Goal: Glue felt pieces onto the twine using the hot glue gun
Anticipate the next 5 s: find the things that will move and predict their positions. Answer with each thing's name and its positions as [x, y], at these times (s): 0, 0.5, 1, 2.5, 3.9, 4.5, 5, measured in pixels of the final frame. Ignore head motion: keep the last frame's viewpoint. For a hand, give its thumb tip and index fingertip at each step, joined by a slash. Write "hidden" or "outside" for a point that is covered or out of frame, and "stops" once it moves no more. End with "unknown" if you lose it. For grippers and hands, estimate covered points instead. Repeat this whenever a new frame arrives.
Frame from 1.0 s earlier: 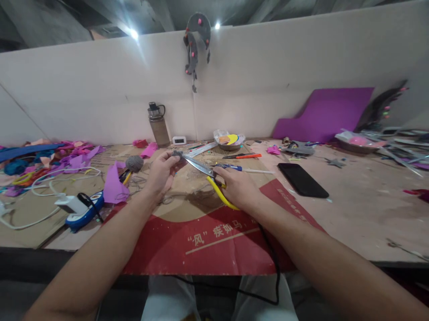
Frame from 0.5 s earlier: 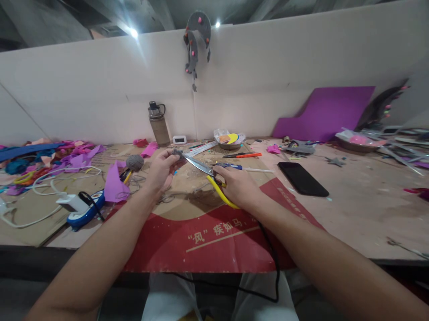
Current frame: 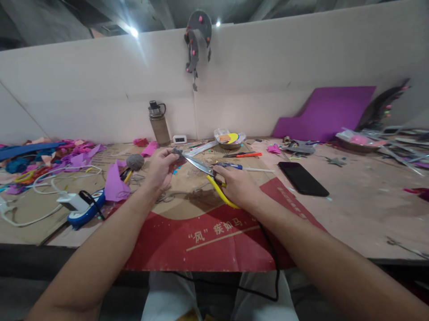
left hand: [180, 156]/[178, 153] [180, 156]/[177, 154] [180, 155]/[176, 151] [188, 154]/[189, 151] [184, 155]/[181, 154] stops

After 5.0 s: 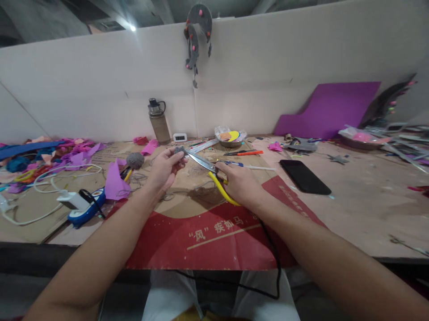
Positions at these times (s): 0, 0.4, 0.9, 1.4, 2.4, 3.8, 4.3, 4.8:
right hand: [221, 177]/[216, 170] [220, 178]/[214, 170] [220, 176]/[215, 161] [223, 174]/[217, 164] [222, 175]/[217, 164] [224, 175]/[217, 166] [224, 175]/[216, 168] [222, 173]/[215, 161]

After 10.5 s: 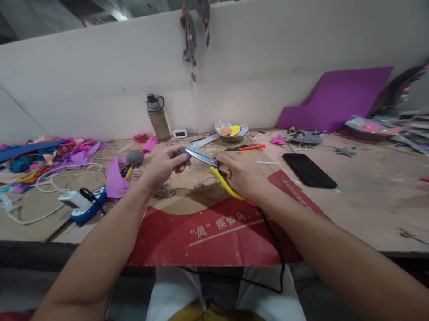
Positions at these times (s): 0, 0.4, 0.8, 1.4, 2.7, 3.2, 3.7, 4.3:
scissors with yellow and red handles: [217, 165] [218, 161] [208, 189] [192, 212] stops
small grey felt star: [182, 152] [179, 157] [172, 151] [171, 148] [184, 156] [186, 155] [196, 164] [200, 162]
left hand: [190, 155]/[190, 158] [183, 159]/[187, 154] [179, 155]/[177, 144] [177, 152]/[174, 138] [190, 162]/[188, 150] [193, 162]/[189, 146] [201, 171]/[201, 156] [198, 162]/[198, 157]
right hand: [221, 171]/[216, 162] [222, 172]/[218, 163] [217, 194]/[210, 187] [206, 220]/[197, 212] [206, 191]/[202, 193] [200, 162]/[198, 156] [201, 165]/[202, 171] [203, 164]/[207, 170]

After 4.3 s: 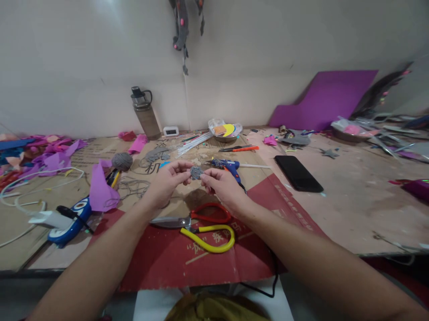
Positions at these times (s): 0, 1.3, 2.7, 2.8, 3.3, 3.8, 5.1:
left hand: [193, 174]/[194, 167] [195, 177]/[196, 171] [196, 175]/[193, 179] [195, 175]/[192, 179] [192, 170]/[191, 175] [197, 175]/[193, 177] [196, 178]/[191, 182]
right hand: [199, 176]/[203, 182] [200, 179]/[198, 169] [199, 174]/[203, 180] [201, 172]/[203, 178] [201, 174]/[204, 180] stops

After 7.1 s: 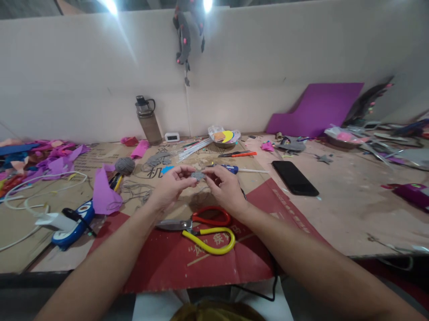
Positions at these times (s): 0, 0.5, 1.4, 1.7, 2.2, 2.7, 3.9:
small grey felt star: [198, 176] [197, 175] [196, 174] [197, 174] [198, 173] [197, 173] [189, 172]
left hand: [199, 181]/[194, 171] [197, 182]/[193, 170] [195, 182]/[193, 168] [197, 182]/[194, 169] [198, 180]/[192, 168] [196, 181]/[194, 168] [191, 177]/[186, 171]
right hand: [206, 177]/[201, 175] [202, 180]/[199, 172] [201, 181]/[199, 172] [202, 180]/[199, 171] [203, 179]/[200, 170] [203, 179]/[201, 170] [213, 169]/[210, 169]

